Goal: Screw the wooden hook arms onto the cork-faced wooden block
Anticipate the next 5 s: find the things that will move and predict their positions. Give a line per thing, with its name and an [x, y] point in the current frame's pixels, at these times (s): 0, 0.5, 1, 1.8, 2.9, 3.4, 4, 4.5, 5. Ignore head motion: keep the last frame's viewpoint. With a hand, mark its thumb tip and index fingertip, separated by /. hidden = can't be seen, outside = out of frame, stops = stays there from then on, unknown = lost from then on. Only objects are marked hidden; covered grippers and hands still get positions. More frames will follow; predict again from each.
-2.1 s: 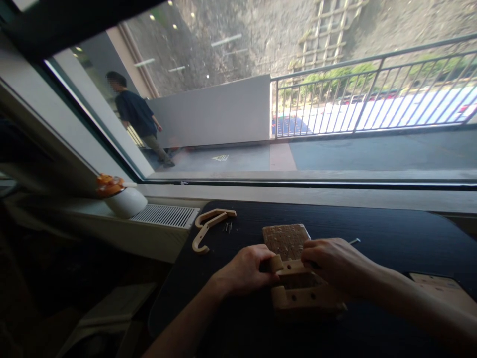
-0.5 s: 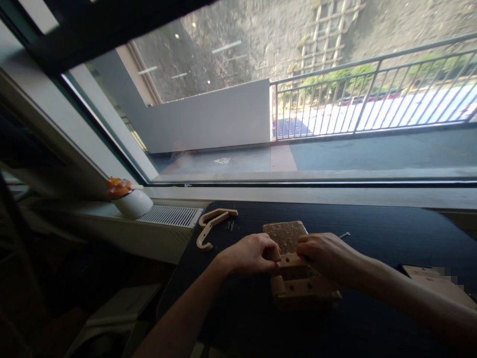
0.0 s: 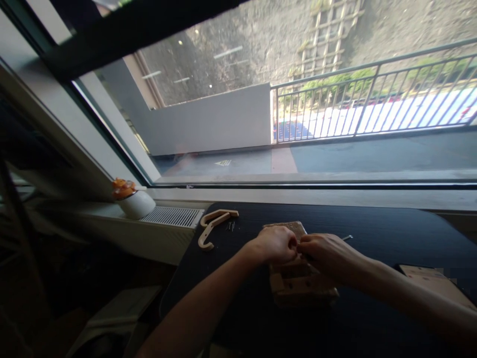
small black screwdriver: hidden hidden hidden [325, 224] [321, 233] [318, 232] [313, 229] [312, 228] [302, 232]
wooden hook arm: [294, 260] [297, 261] [298, 262] [304, 259] stops
left hand: [296, 252]/[299, 254] [305, 263]/[302, 257] [306, 262]/[302, 260] [307, 262]/[304, 260] [308, 263]/[303, 261] [308, 262]/[303, 260] [309, 262]/[303, 261] [306, 260]/[301, 260] [308, 258]/[300, 257]
right hand: [310, 254]/[301, 261] [311, 256]/[303, 263] [309, 253]/[301, 257] [317, 226]/[316, 230] [308, 234]/[312, 240] [306, 235]/[310, 240] [300, 229]/[305, 235] [303, 230]/[304, 233] [301, 236]/[295, 235]

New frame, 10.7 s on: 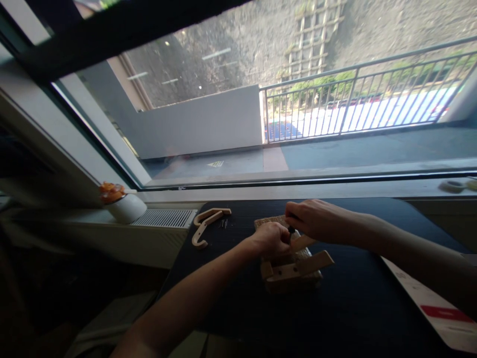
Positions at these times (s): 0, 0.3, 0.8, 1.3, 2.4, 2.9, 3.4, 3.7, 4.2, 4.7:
right hand: [289, 219]/[295, 225] [284, 225]/[291, 229] [285, 223]/[290, 226] [287, 221]/[295, 228] [280, 221]/[289, 222] [284, 221]/[295, 226] [283, 220]/[292, 223] [287, 224]/[290, 227] [292, 222]/[295, 226] [288, 224]/[291, 225]

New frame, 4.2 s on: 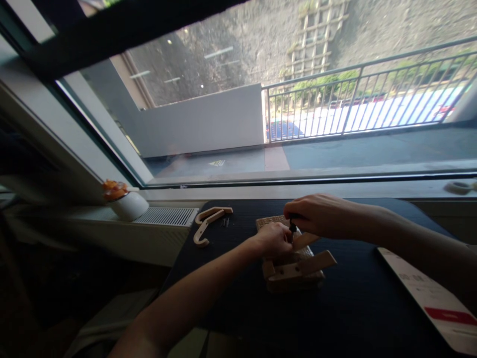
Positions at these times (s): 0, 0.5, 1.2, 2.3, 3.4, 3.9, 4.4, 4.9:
right hand: [295, 221]/[298, 225] [291, 223]/[293, 224] [298, 228]/[300, 233] [291, 230]/[292, 232] [289, 226]/[292, 228] [292, 230]/[292, 230] [290, 225]/[295, 224] [286, 222]/[295, 220]

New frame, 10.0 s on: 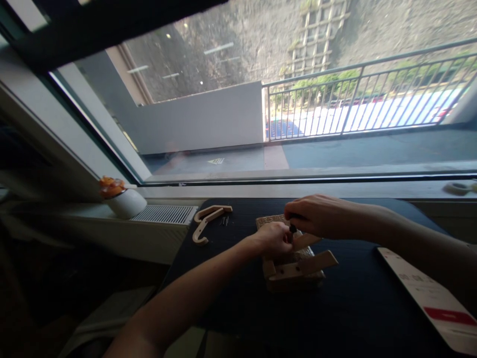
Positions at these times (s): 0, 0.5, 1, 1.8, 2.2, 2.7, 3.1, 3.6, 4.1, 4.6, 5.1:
right hand: [292, 222]/[298, 228] [293, 221]/[297, 226] [296, 225]/[298, 227] [295, 222]/[300, 227] [298, 230]/[298, 231] [300, 229]/[299, 231] [295, 228]/[300, 226] [295, 230]/[303, 230] [294, 225]/[303, 227] [292, 225]/[303, 226] [296, 225]/[303, 227]

